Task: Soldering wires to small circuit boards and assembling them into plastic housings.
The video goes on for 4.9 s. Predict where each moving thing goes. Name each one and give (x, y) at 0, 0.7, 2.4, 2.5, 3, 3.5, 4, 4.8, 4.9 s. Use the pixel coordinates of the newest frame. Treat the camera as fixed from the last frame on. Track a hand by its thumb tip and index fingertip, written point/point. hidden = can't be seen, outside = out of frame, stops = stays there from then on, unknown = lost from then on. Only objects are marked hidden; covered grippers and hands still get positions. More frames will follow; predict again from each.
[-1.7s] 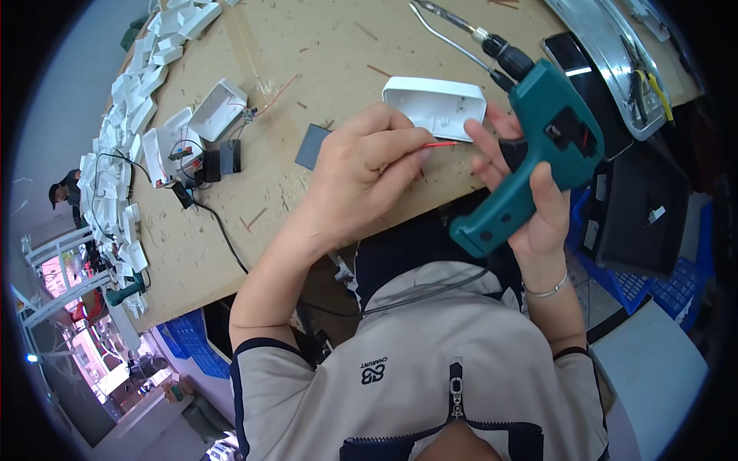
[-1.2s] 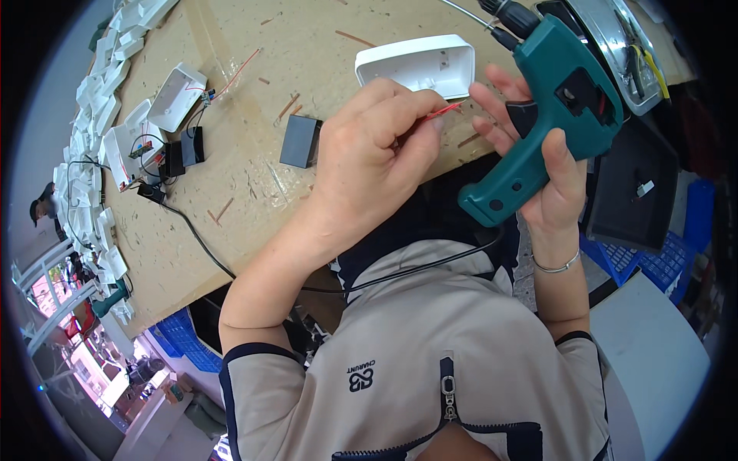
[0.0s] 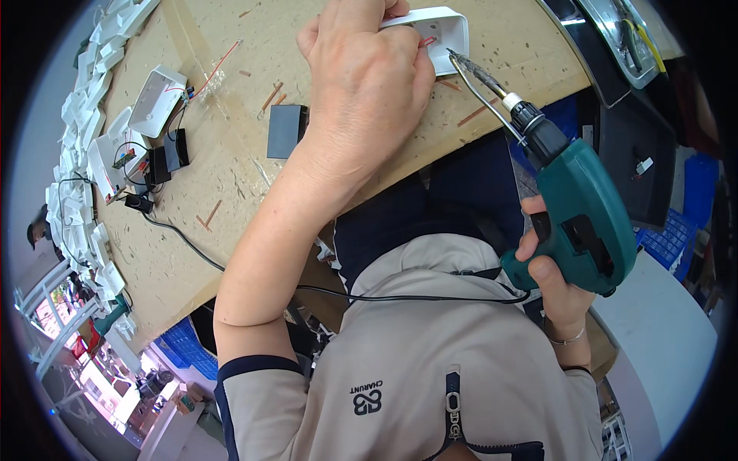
green soldering gun: (580, 213) (581, 188) (575, 185) (575, 185) (575, 183) (578, 182) (579, 186) (596, 210) (593, 207)
left hand: (421, 53)/(417, 42) (417, 50)/(412, 43) (412, 49)/(409, 50) stops
right hand: (532, 264)/(550, 188) (525, 240)/(541, 178) (517, 243)/(547, 170) (518, 243)/(549, 170) (518, 237)/(550, 166) (520, 239)/(551, 167) (523, 243)/(556, 164) (542, 265)/(573, 176) (539, 263)/(570, 175)

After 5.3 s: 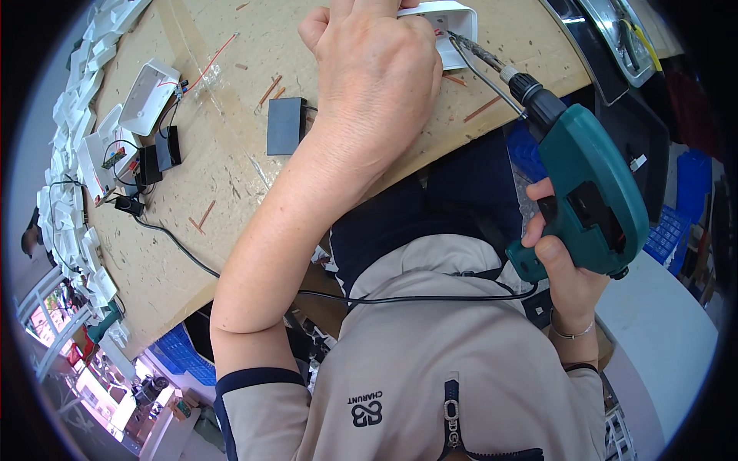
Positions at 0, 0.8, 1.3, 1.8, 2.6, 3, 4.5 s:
green soldering gun: (592, 187) (585, 176) (594, 193) (620, 211) (562, 65) (558, 58) (570, 66)
black box with wired circuit board: (285, 126) (285, 126) (284, 125) (285, 125) (286, 125) (285, 126) (300, 119)
right hand: (539, 241)/(555, 170) (534, 231)/(556, 164) (544, 250)/(567, 167) (574, 266)/(592, 175) (571, 88)/(507, 41) (568, 78)/(503, 39) (574, 95)/(518, 41)

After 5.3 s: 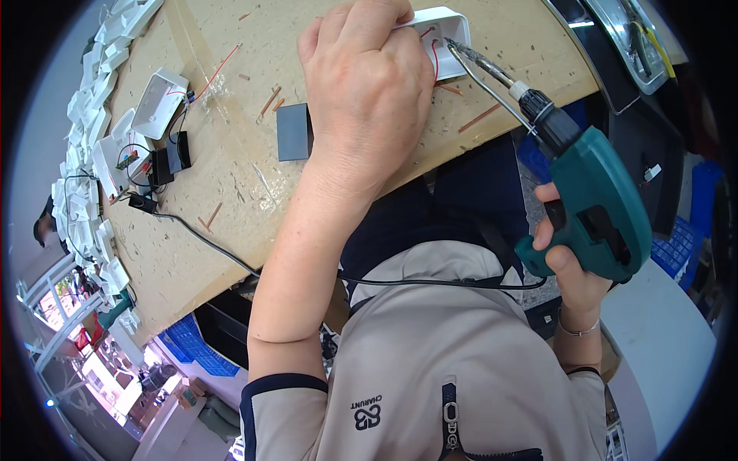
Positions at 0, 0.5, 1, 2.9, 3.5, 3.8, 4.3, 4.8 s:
green soldering gun: (597, 203) (594, 184) (591, 178) (592, 185) (587, 181) (588, 184) (588, 189) (586, 183)
right hand: (549, 252)/(561, 175) (538, 235)/(558, 163) (535, 229)/(557, 162) (533, 234)/(555, 170) (529, 232)/(545, 175) (529, 234)/(547, 171) stops

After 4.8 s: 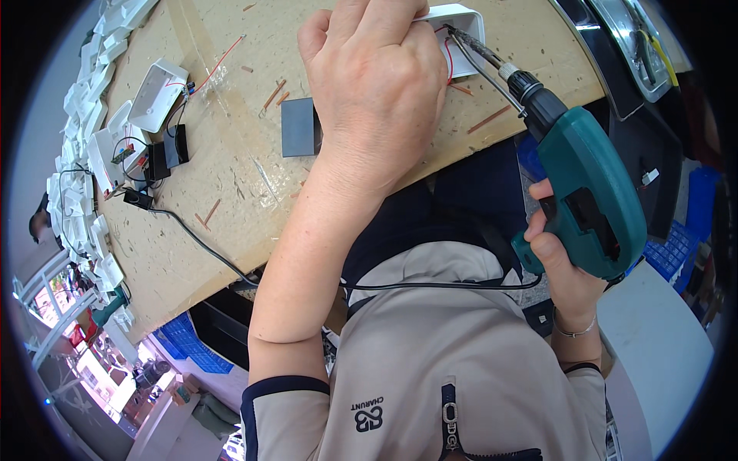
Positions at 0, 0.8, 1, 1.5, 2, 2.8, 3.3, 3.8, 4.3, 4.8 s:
green soldering gun: (592, 189) (600, 212) (610, 224) (621, 216) (625, 212) (609, 182) (610, 152) (612, 87) (611, 74) (639, 123)
white plastic housing: (452, 38) (451, 38) (451, 39) (428, 46) (343, 73) (100, 154) (96, 163) (87, 168) stops
black box with wired circuit board: (299, 127) (298, 129) (299, 130) (276, 135) (189, 169) (134, 200) (131, 198) (134, 194) (136, 189) (139, 185)
white plastic housing: hidden hidden hidden hidden hidden outside outside outside outside (395, 4)
left hand: (446, 24)/(447, 22) (446, 24)/(447, 25) (446, 26)/(442, 26) (441, 68)/(417, 18) (299, 81)/(291, 52) (86, 173)/(90, 168) (83, 176)/(74, 183) unknown
right hand: (529, 238)/(552, 172) (540, 257)/(561, 185) (554, 265)/(568, 189) (577, 259)/(595, 172) (589, 252)/(601, 175) (575, 222)/(584, 148) (586, 197)/(573, 124) (618, 143)/(563, 74) (617, 123)/(562, 60) (639, 177)/(597, 101)

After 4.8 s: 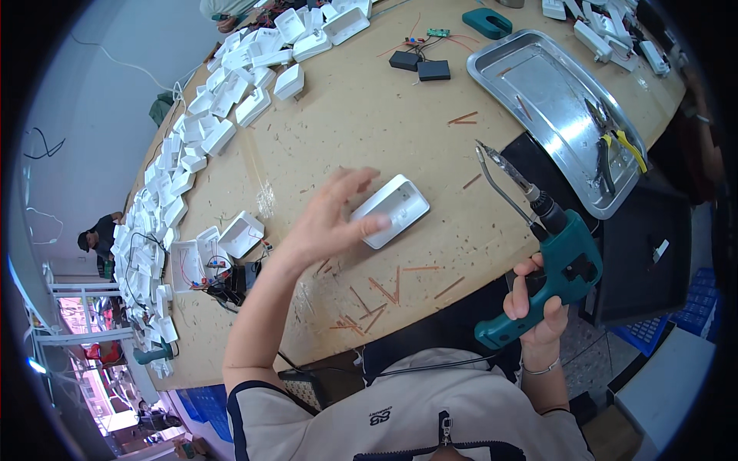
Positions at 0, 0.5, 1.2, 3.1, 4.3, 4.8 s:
green soldering gun: (567, 259) (575, 245) (566, 270) (475, 214) (495, 222) (542, 322)
white plastic housing: (391, 211) (393, 212) (393, 212) (393, 212) (393, 212) (409, 214)
black box with wired circuit board: (420, 66) (440, 63) (315, 292) (315, 308) (330, 298) (330, 289)
left hand: (386, 220)/(372, 178) (435, 70)/(435, 49) (302, 304)/(305, 280) (384, 294)/(393, 274) (407, 255)/(408, 248) (409, 230)/(404, 223)
right hand: (561, 305)/(534, 252) (566, 288)/(546, 236) (561, 315)/(537, 253) (472, 237)/(447, 205) (491, 251)/(466, 208) (505, 361)/(525, 294)

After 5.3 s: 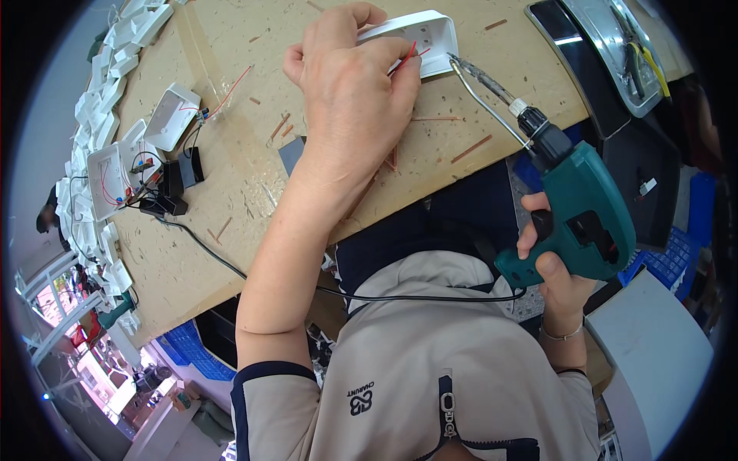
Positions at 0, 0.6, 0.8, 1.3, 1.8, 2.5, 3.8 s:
green soldering gun: (586, 211) (599, 210) (602, 217) (572, 202) (569, 197) (555, 180) (551, 178)
white plastic housing: (415, 44) (403, 43) (403, 43) (419, 36) (424, 40) stops
left hand: (416, 64)/(407, 53) (421, 91)/(416, 93) (424, 88)/(419, 92) (419, 57)/(415, 48) (415, 51)/(411, 54) stops
right hand: (545, 252)/(557, 179) (567, 260)/(566, 181) (564, 263)/(571, 185) (519, 250)/(540, 186) (513, 244)/(536, 181) (505, 227)/(523, 175) (499, 234)/(526, 173)

